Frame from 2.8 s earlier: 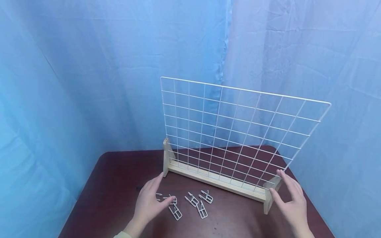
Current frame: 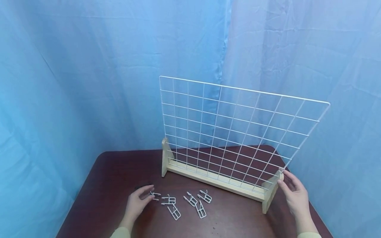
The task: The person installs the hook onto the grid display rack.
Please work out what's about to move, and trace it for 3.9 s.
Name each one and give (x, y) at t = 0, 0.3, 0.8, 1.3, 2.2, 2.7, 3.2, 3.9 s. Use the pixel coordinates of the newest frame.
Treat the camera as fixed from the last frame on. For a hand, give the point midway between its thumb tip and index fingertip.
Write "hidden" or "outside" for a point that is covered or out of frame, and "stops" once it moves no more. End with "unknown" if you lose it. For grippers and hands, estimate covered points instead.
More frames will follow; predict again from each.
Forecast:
white wire hook: (154, 196) (154, 196) (154, 196) (154, 195) (164, 175) (172, 158) (175, 144) (179, 127)
left hand: (157, 189) (156, 190) (156, 189) (155, 189) (160, 171) (167, 156) (172, 141) (175, 126)

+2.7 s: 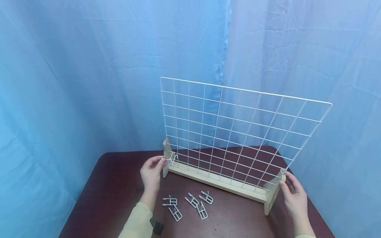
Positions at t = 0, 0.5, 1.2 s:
white wire hook: (173, 159) (176, 145) (180, 128)
left hand: (168, 157) (173, 142) (176, 126)

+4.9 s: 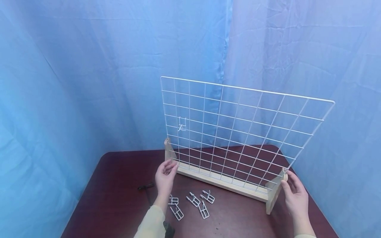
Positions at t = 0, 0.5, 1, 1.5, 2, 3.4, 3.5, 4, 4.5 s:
left hand: (177, 162) (174, 170) (171, 177) (170, 184) (168, 190) (181, 207) stops

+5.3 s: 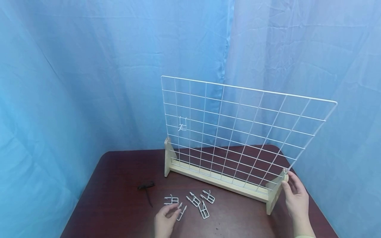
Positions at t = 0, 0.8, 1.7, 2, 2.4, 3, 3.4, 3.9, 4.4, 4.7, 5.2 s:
white wire hook: (181, 212) (182, 210) (183, 193) (184, 189) (186, 180) (189, 170) (193, 163) (195, 151) (196, 140) (195, 135) (195, 126)
left hand: (183, 206) (182, 204) (183, 188) (184, 184) (185, 175) (187, 166) (191, 160) (192, 149) (193, 138) (193, 133) (194, 125)

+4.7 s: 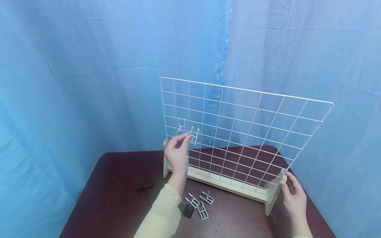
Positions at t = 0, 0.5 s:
white wire hook: (194, 136) (194, 127)

